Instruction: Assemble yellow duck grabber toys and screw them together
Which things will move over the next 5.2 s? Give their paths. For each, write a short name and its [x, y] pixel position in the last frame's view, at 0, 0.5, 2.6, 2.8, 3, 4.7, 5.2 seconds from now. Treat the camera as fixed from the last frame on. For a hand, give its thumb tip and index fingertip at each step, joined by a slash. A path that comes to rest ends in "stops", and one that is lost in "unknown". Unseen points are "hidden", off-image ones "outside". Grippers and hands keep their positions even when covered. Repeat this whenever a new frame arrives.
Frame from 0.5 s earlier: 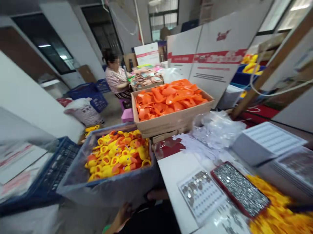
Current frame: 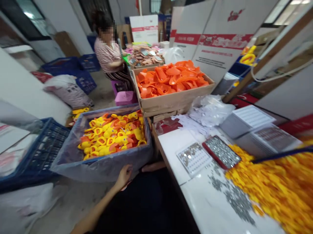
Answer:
yellow duck grabber body: hidden outside hidden hidden hidden [146, 207] [143, 208]
left hand: [135, 164]/[134, 163] outside unknown

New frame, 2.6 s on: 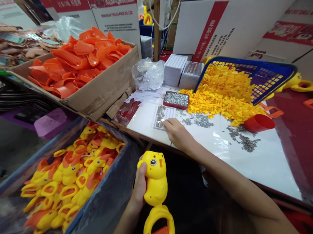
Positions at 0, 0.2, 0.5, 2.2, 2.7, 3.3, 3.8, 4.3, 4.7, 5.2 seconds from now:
yellow duck grabber body: hidden hidden hidden [159, 186] [157, 190] [154, 195] [158, 196] [166, 200] [175, 197] [178, 198]
silver button batteries: hidden hidden hidden hidden [170, 157] [174, 164] [178, 170] [183, 176] [184, 176] hidden
right hand: [169, 127]/[161, 129] [168, 128]/[161, 131] [165, 126]/[161, 130] [162, 124]/[157, 125] [169, 153]/[167, 154] [178, 176]/[169, 170] [181, 175]/[175, 171] [183, 178]/[181, 178] [183, 178]/[183, 179] [188, 194]/[185, 167]

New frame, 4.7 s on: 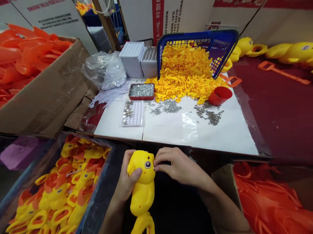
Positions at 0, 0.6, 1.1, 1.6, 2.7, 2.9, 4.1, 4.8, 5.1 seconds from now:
yellow duck grabber body: [143, 192] [140, 193] [145, 192] [153, 165] [166, 139] [166, 138] [172, 144] [174, 147] [176, 148]
small yellow battery cover: hidden hidden hidden hidden [178, 114] [185, 123] [175, 120] hidden hidden
left hand: [141, 166]/[138, 154] [143, 176]/[140, 155] [142, 172]/[137, 146] [137, 148]/[138, 163] [151, 115]/[150, 131] [147, 117]/[151, 131] [168, 127]/[165, 118] [176, 127]/[177, 124] [176, 131]/[182, 127]
right hand: [154, 169]/[152, 171] [153, 185]/[152, 158] [157, 180]/[139, 153] [160, 147]/[156, 136] [180, 114]/[176, 115] [185, 125]/[182, 127] [181, 135]/[173, 123] [189, 121]/[188, 125] [182, 128]/[183, 134]

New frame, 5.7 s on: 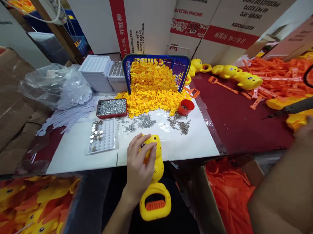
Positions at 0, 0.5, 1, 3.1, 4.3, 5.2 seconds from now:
yellow duck grabber body: [156, 169] [172, 170] [178, 171] [174, 172] hidden [159, 189]
electric screwdriver: [297, 107] [276, 111] hidden [269, 141] outside outside
left hand: [153, 147]/[157, 145] [173, 150]/[176, 150] [177, 151]/[182, 149] [179, 154]/[178, 147] unknown

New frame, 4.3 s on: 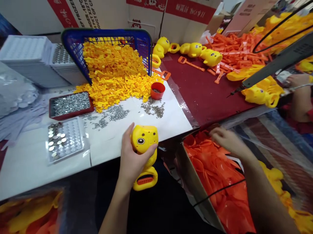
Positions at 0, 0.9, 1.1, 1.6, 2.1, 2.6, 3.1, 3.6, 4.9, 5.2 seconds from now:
yellow duck grabber body: hidden [137, 173] [142, 185] [135, 204] [122, 193] [98, 207] [83, 221] [62, 196] [131, 146] [121, 157]
orange lower beak scoop: hidden hidden [185, 155] [150, 177] [140, 178] [129, 179] [115, 204] [63, 145] [133, 109] [123, 115]
right hand: [213, 131]/[213, 133] [194, 140]/[198, 144] [189, 149]/[182, 147] [150, 174]/[150, 176] [129, 187]/[132, 187] [120, 170]/[108, 174] [110, 186]/[91, 191] [67, 194]/[56, 162] [138, 116]/[123, 122] [122, 130]/[116, 129]

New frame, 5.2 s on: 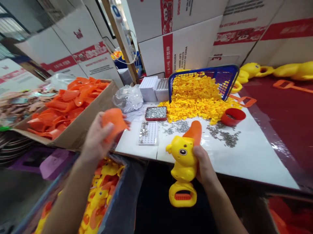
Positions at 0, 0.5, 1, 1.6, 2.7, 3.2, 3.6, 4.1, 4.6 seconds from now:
yellow duck grabber body: [184, 166] [185, 170] [180, 172] [181, 173] [182, 176] [189, 176] [189, 152] [204, 149] [204, 149]
orange lower beak scoop: [195, 132] [192, 135] [188, 140] [187, 143] [199, 167] [221, 164] [238, 140] [233, 126] [233, 126]
orange upper beak scoop: [114, 123] [173, 145] [174, 149] [166, 146] [163, 166] [181, 173] [253, 163] [252, 142] [252, 142]
left hand: [115, 122]/[115, 115] [184, 151]/[171, 135] [169, 154]/[175, 146] [171, 144]/[165, 134] [185, 197]/[163, 149] [194, 195]/[178, 156] [227, 166]/[261, 160] [188, 134]/[192, 129] [178, 129]/[179, 126]
right hand: [194, 144]/[182, 141] [188, 148]/[180, 142] [178, 153]/[178, 148] [179, 157]/[177, 148] [188, 200]/[181, 156] unknown

